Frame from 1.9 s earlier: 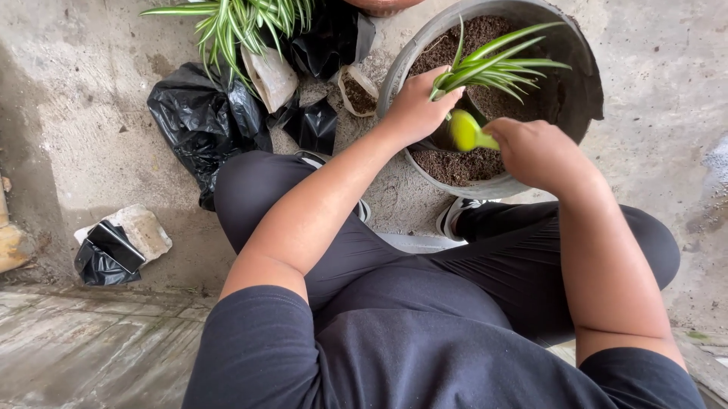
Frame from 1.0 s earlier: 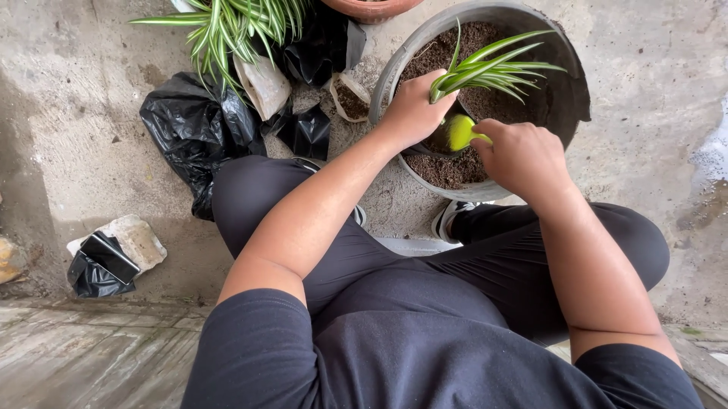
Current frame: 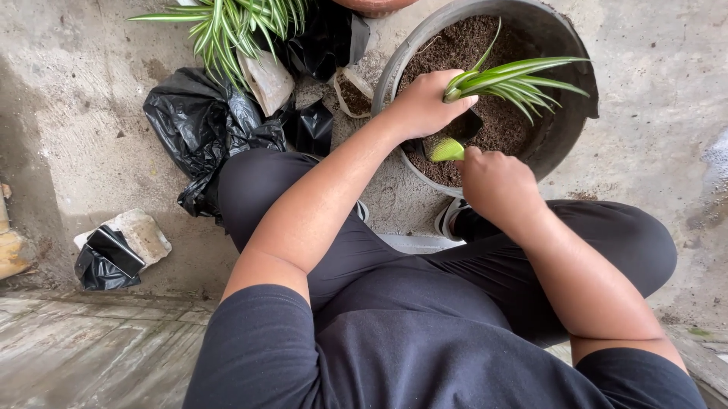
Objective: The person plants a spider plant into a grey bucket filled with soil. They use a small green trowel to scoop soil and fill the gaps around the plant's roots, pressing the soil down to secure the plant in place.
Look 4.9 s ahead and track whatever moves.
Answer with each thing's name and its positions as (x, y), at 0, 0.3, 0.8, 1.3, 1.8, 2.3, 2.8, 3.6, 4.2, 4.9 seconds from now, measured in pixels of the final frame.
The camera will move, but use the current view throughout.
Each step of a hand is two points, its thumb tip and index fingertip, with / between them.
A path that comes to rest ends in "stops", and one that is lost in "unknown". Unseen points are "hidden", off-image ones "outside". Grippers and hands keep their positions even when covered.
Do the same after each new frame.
small spider plant: (491, 81) (497, 82) (496, 81) (494, 79) (488, 75) (489, 79) (486, 71) (482, 63) (493, 83) (486, 182)
small green trowel: (448, 150) (447, 148) (438, 144) (439, 142) (456, 141) (482, 134) (540, 96) (505, 101) (518, 106) (460, 99)
left hand: (469, 99)/(466, 103) (473, 102)/(467, 106) (474, 100)/(470, 104) (473, 99)/(471, 103) (468, 94)/(464, 102) (469, 96)/(467, 99) (467, 90)/(456, 111) (459, 86)/(455, 99) (466, 99)/(464, 107) (468, 153)/(476, 149)
right hand: (462, 161)/(483, 173) (468, 159)/(484, 165) (463, 167)/(464, 162) (461, 165)/(470, 166) (495, 151)/(487, 129) (508, 142)/(509, 127) (548, 117)/(558, 116) (516, 120)/(518, 112) (540, 121)/(535, 112) (497, 123)/(490, 108)

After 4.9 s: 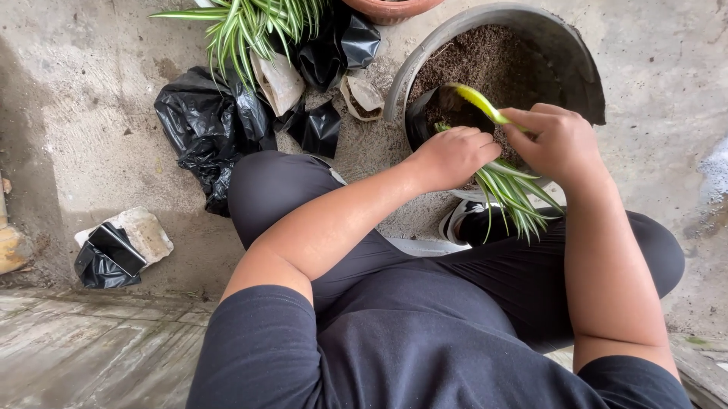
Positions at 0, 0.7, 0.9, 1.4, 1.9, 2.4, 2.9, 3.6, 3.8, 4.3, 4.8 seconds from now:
small spider plant: (500, 184) (502, 186) (502, 191) (500, 189) (500, 189) (506, 109) (499, 71) (523, 89) (532, 88) (533, 89) (527, 82)
small green trowel: (478, 101) (463, 111) (452, 111) (457, 116) (460, 106) (485, 125) (484, 131) (459, 150) (451, 139) (445, 135) (470, 145)
left hand: (484, 155)/(491, 152) (484, 163)/(490, 156) (486, 152)/(490, 158) (484, 152)/(489, 158) (476, 156)/(488, 159) (465, 111)/(484, 114) (475, 92)/(473, 96) (491, 106)/(483, 108) (497, 106)/(487, 107) (498, 104)/(491, 106) (493, 101)/(486, 104)
right hand: (514, 126)/(507, 111) (510, 124)/(493, 117) (483, 123)/(480, 123) (492, 127)/(487, 127) (494, 121)/(487, 116) (527, 133)/(522, 117) (513, 138)/(505, 131) (480, 159)/(497, 169) (480, 162)/(481, 160) (468, 158)/(464, 147) (499, 146)/(495, 143)

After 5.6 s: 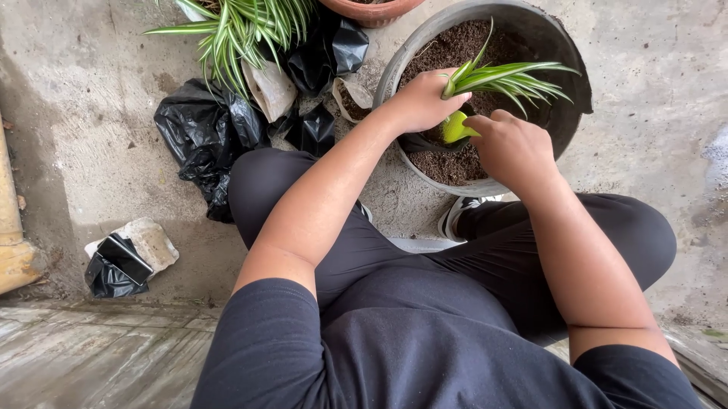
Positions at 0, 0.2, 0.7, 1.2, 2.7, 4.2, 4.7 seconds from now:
small spider plant: (489, 77) (486, 74) (484, 182) (487, 191) (472, 63) (484, 60) (481, 65)
small green trowel: (457, 127) (458, 129) (473, 111) (448, 114) (534, 86) (511, 98) (537, 105)
left hand: (463, 95)/(460, 105) (461, 93)/(459, 102) (444, 153)/(470, 149) (450, 156)/(470, 157) (454, 82)/(448, 92) (457, 89)/(460, 90) (458, 86)/(456, 96)
right hand: (479, 140)/(470, 123) (484, 141)/(473, 126) (496, 129)/(499, 120) (482, 123)/(480, 123) (546, 103)/(554, 111) (527, 112)/(522, 113) (561, 118)/(550, 121)

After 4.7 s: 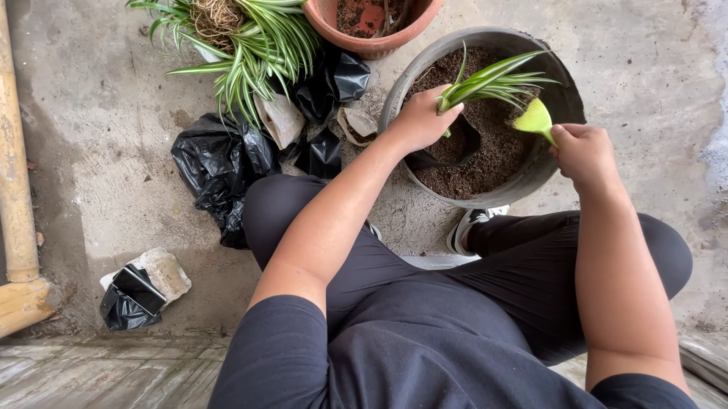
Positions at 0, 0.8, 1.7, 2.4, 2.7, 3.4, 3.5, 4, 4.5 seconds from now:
small spider plant: (478, 85) (466, 74) (467, 91) (470, 91) (471, 91) (472, 88) (472, 88) (474, 91) (479, 93)
small green trowel: (533, 119) (494, 133) (461, 147) (470, 136) (465, 137) (470, 135) (464, 135) (463, 145) (502, 124)
left hand: (457, 105)/(456, 115) (447, 99)/(457, 96) (450, 107)/(449, 118) (451, 108)/(448, 119) (452, 109)/(450, 118) (453, 107)/(451, 116) (452, 107)/(449, 117) (453, 110)/(453, 117) (447, 114)/(455, 114)
right hand: (557, 130)/(548, 133) (522, 147)/(517, 144) (488, 154)/(484, 151) (494, 146)/(491, 142) (490, 143)/(489, 141) (495, 145)/(491, 152) (490, 144)/(487, 153) (486, 150)/(487, 166) (534, 126)/(532, 132)

